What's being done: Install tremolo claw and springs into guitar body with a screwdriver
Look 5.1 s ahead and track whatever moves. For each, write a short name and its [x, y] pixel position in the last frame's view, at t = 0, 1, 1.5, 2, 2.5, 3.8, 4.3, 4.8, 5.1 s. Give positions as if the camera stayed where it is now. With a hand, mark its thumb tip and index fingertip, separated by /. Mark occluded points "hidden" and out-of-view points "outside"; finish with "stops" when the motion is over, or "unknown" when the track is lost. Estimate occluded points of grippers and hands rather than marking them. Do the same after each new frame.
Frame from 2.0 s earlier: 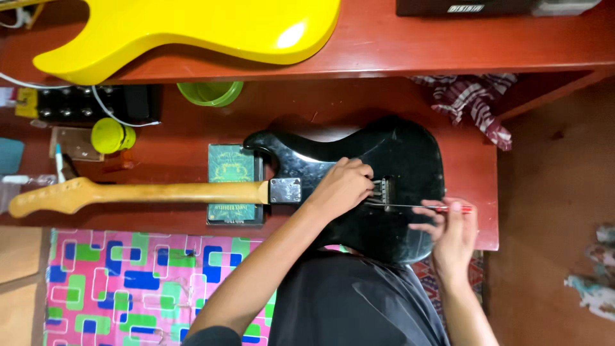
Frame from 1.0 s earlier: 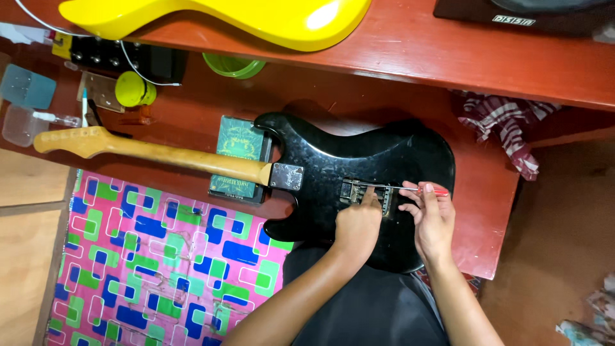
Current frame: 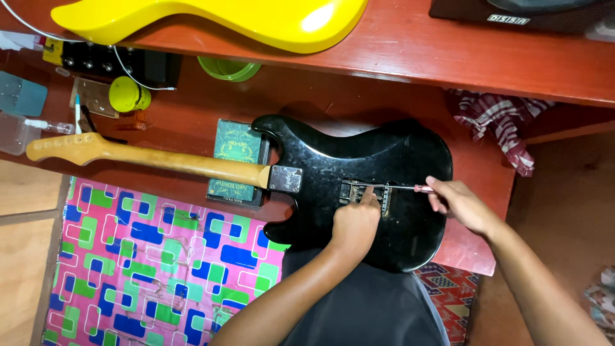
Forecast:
red-handled screwdriver: [402, 187] [403, 189] [401, 192] [410, 224] [407, 216] stops
left hand: [369, 199]/[368, 203] [370, 200]/[369, 203] [367, 201]/[366, 205] [378, 188]/[371, 198] [382, 184]/[376, 198] [375, 190]/[372, 196] stops
right hand: [430, 178]/[433, 209] [423, 188]/[422, 202] [420, 182]/[411, 197] [424, 227]/[412, 222] [416, 215]/[405, 216] [423, 212]/[410, 220] stops

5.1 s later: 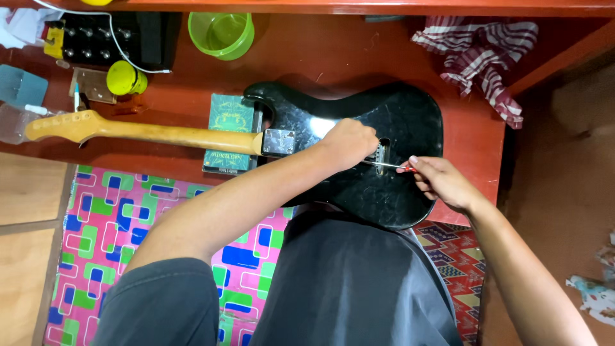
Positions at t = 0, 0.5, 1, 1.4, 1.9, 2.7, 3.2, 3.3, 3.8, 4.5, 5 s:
right hand: [413, 158]/[401, 169] [412, 158]/[400, 169] [411, 158]/[401, 169] [410, 157]/[401, 171] [405, 171]/[397, 170] [407, 162]/[396, 169] [407, 161]/[397, 168] [406, 161]/[397, 168] [406, 160]/[397, 168] [407, 175]/[404, 170] [416, 176]/[411, 167]

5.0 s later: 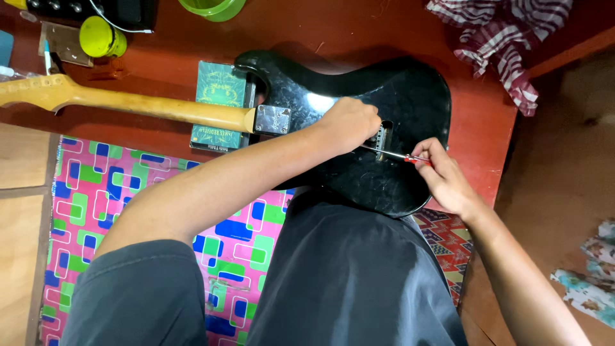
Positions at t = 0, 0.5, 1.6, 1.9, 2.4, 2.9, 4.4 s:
red-handled screwdriver: [402, 156] [403, 151] [413, 168] [402, 137] [388, 129] [392, 125] [423, 148]
left hand: [370, 125]/[362, 135] [369, 122]/[360, 134] [359, 142]/[361, 145] [360, 149]/[360, 145] [351, 146]/[358, 138] [360, 155]/[362, 155] [350, 145]/[350, 147]
right hand: [419, 164]/[415, 154] [420, 150]/[412, 144] [420, 162]/[412, 174] [424, 137]/[409, 140] [409, 125]/[400, 132] [415, 124]/[406, 127] [444, 143]/[434, 153]

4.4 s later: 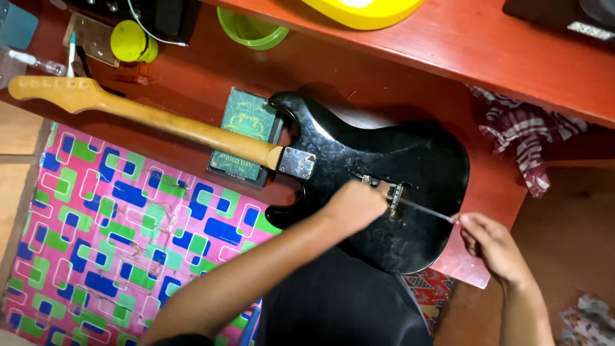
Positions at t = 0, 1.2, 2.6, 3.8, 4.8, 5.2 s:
red-handled screwdriver: [442, 216] [421, 223] [421, 222] [388, 231] [437, 227] [427, 213]
left hand: [373, 199]/[372, 200] [398, 191]/[386, 202] [384, 197]/[383, 194] [390, 195]/[384, 193] [392, 194]/[392, 200] [385, 206]/[385, 189]
right hand: [464, 218]/[452, 223] [435, 221]/[420, 220] [435, 217]/[420, 219] [374, 229]/[376, 221] [442, 242]/[440, 240] [447, 219]/[427, 214]

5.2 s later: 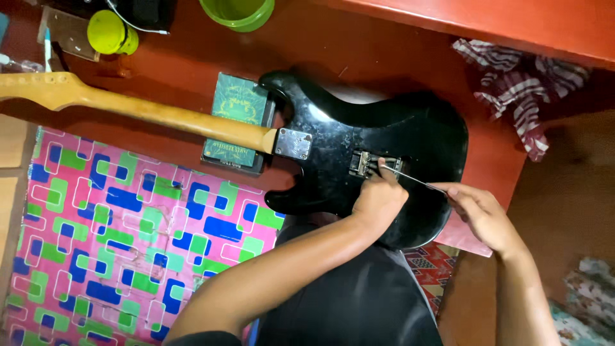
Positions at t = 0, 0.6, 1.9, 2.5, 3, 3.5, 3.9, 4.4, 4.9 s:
red-handled screwdriver: [429, 185] [437, 209] [418, 195] [418, 193] [420, 191] [421, 194] [419, 198] [445, 179] [414, 166]
left hand: [384, 184]/[384, 166] [376, 163]/[371, 170] [384, 171]/[381, 170] [381, 173]/[383, 168] [380, 172]/[381, 167] [382, 173]/[381, 169] [387, 172]/[380, 170] [378, 184]/[378, 169] [375, 178]/[379, 176]
right hand: [450, 189]/[428, 187] [455, 213]/[442, 209] [432, 194]/[421, 192] [431, 190]/[420, 190] [442, 188]/[432, 198] [440, 191]/[431, 206] [430, 192]/[423, 210] [466, 189]/[450, 182] [430, 169]/[415, 167]

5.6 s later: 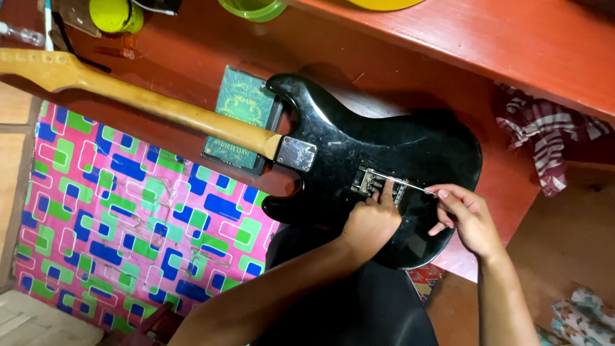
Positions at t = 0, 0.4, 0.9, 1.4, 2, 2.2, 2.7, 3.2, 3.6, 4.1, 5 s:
red-handled screwdriver: [421, 189] [423, 190] [422, 189] [423, 190] [425, 191] [425, 195] [425, 192] [422, 195] [438, 228] [419, 223] [419, 221]
left hand: [377, 196]/[384, 187] [375, 197]/[380, 213] [377, 204]/[380, 211] [378, 207]/[379, 211] [380, 207]/[382, 209] [379, 207]/[381, 209] [378, 206]/[379, 213] [376, 204]/[381, 198] [386, 181]/[381, 191] [408, 185]/[391, 196] [398, 189]/[387, 196]
right hand: [441, 194]/[426, 191] [447, 199]/[446, 196] [450, 201]/[447, 197] [448, 201]/[446, 200] [450, 197]/[446, 201] [449, 194]/[437, 209] [450, 193]/[444, 207] [446, 194]/[434, 203] [459, 243]/[445, 231] [427, 229]/[418, 222] [435, 224]/[420, 224]

